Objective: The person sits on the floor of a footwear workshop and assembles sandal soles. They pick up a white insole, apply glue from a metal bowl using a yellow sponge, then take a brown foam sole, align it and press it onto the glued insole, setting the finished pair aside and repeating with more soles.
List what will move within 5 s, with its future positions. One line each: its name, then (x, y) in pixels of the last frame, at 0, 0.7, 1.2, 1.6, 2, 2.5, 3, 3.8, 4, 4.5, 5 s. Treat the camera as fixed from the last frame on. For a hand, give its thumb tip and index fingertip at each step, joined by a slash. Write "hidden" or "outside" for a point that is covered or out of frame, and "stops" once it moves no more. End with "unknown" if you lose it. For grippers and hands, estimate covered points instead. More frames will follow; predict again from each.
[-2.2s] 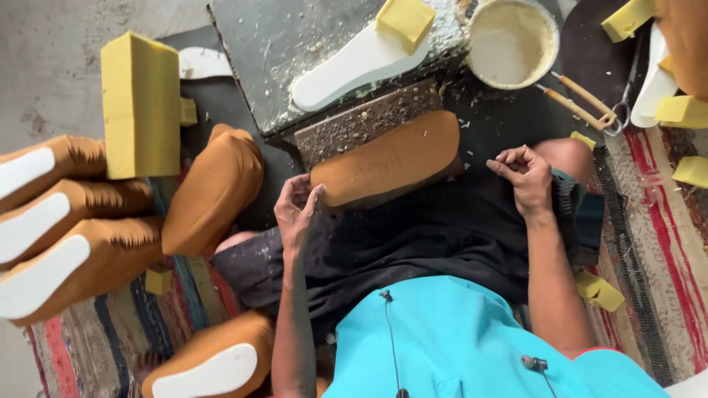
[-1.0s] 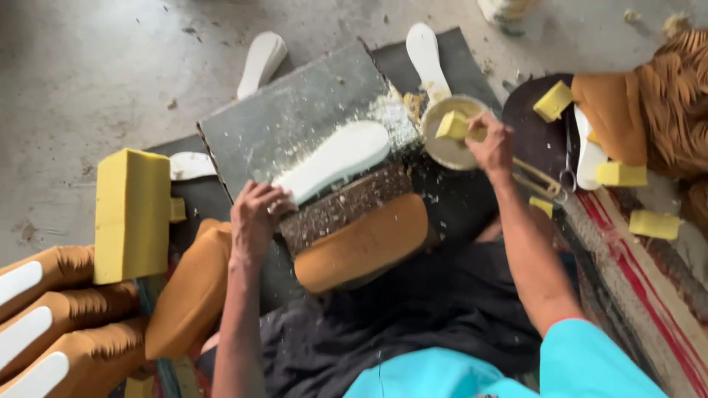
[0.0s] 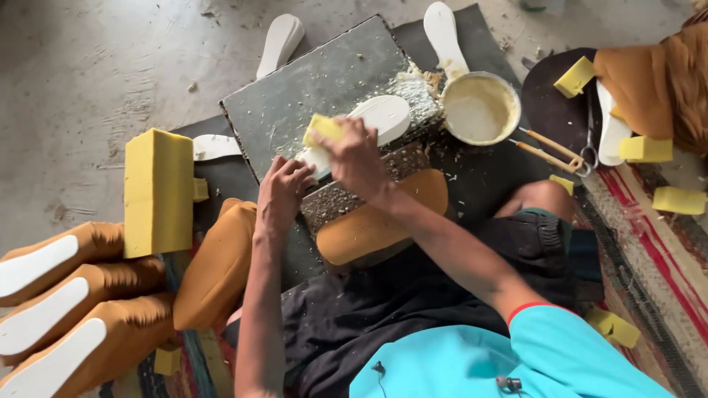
small yellow glue sponge: (322, 132) (328, 180) (419, 162) (430, 142) (390, 105) (380, 121) stops
white insole: (363, 123) (363, 123) (363, 123) (363, 123) (312, 186) (349, 231) (386, 223) (391, 217) (392, 217) (392, 215) (387, 207)
brown foam sole: (215, 269) (215, 269) (215, 269) (215, 269) (215, 269) (215, 269) (215, 269) (215, 269) (215, 269) (215, 269) (210, 250)
left hand: (308, 179)/(314, 167) (367, 112)/(389, 70) (316, 175)/(319, 159) (306, 163)/(306, 156) (242, 223)/(236, 210) (287, 260)/(282, 253) (329, 243)/(300, 227) (339, 235)/(319, 224) (341, 237)/(320, 225) (348, 250)/(348, 224) (202, 234)/(198, 230)
right hand: (340, 148)/(320, 132) (320, 203)/(316, 187) (423, 176)/(431, 151) (432, 155)/(443, 132) (395, 136)/(398, 112) (411, 201)/(408, 186) (432, 191)/(440, 174) (439, 217)/(407, 196) (436, 230)/(398, 209) (434, 225)/(416, 211) (501, 199)/(502, 202)

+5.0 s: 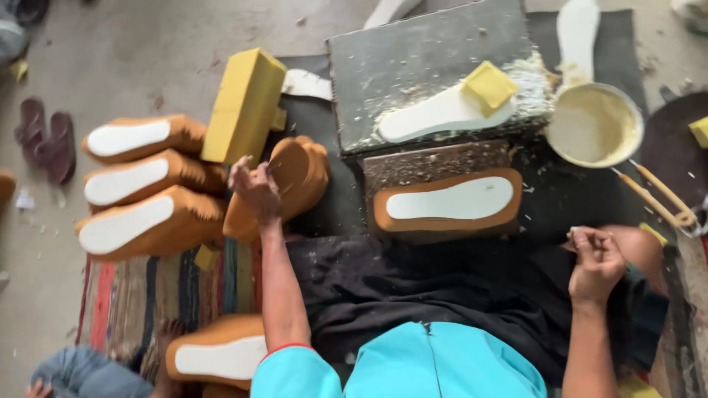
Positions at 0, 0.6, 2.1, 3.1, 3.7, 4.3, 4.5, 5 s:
small yellow glue sponge: (489, 87) (489, 87) (489, 87) (509, 81) (428, 89) (409, 142) (441, 155) (513, 143)
brown foam sole: (278, 185) (436, 261) (482, 188) stops
left hand: (267, 168)/(264, 163) (392, 281)/(385, 259) (397, 151)/(400, 130) (387, 143)/(395, 128) (384, 143)/(398, 133) (464, 86)/(510, 47) (417, 105)/(434, 78) (387, 107)/(389, 102)
right hand: (580, 232)/(579, 236) (486, 256)/(481, 244) (488, 112)/(513, 85) (492, 107)/(498, 90) (437, 108)/(428, 95) (392, 158)/(397, 139) (434, 182)/(438, 156) (503, 164)/(522, 142)

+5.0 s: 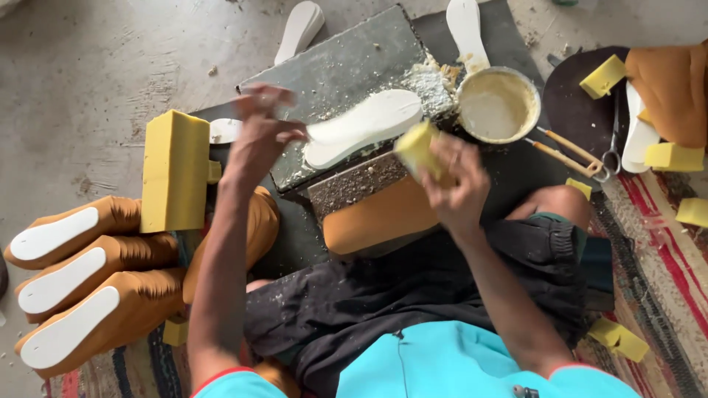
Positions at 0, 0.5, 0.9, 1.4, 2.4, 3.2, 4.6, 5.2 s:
small yellow glue sponge: (421, 150) (399, 100) stops
white insole: (363, 127) (329, 196) (400, 229) (396, 215) (399, 214) (401, 206) hidden hidden
brown foam sole: (258, 226) (258, 226) (258, 226) (258, 226) (258, 226) (258, 226) (393, 208) (388, 204)
left hand: (305, 143)/(306, 137) (255, 225)/(248, 211) (336, 254)/(334, 249) (341, 233)/(324, 218) (345, 234)/(328, 219) (254, 235)/(251, 238) (335, 225)/(328, 216) (288, 251)/(289, 246)
right hand: (424, 169)/(433, 145) (396, 159)/(401, 135) (455, 210)/(462, 204) (439, 191)/(459, 179) (444, 235)/(401, 211) (504, 200)/(499, 197) (437, 182)/(442, 170) (488, 188)/(493, 195)

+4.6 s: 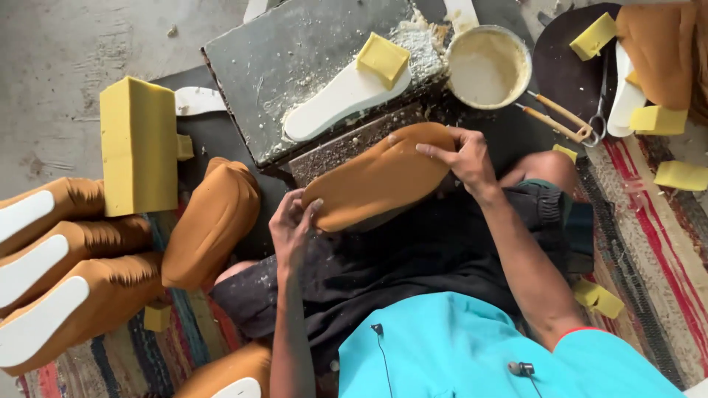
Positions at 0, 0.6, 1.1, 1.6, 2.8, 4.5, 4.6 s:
left hand: (317, 199)/(310, 189) (270, 229)/(271, 224) (286, 231)/(277, 239) (267, 235)/(269, 229) (225, 255)/(237, 265) (228, 263)/(231, 263) (215, 260)/(224, 268)
right hand: (422, 147)/(426, 134) (474, 151)/(479, 158) (477, 155)/(471, 161) (461, 178)/(460, 179) (459, 170)/(457, 174) outside outside

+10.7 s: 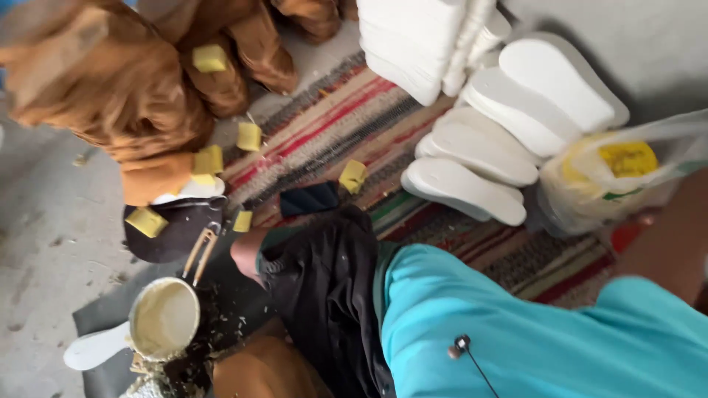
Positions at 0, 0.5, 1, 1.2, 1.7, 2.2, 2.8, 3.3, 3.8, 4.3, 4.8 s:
small yellow glue sponge: hidden outside outside outside outside outside (160, 306) (129, 351) outside outside outside

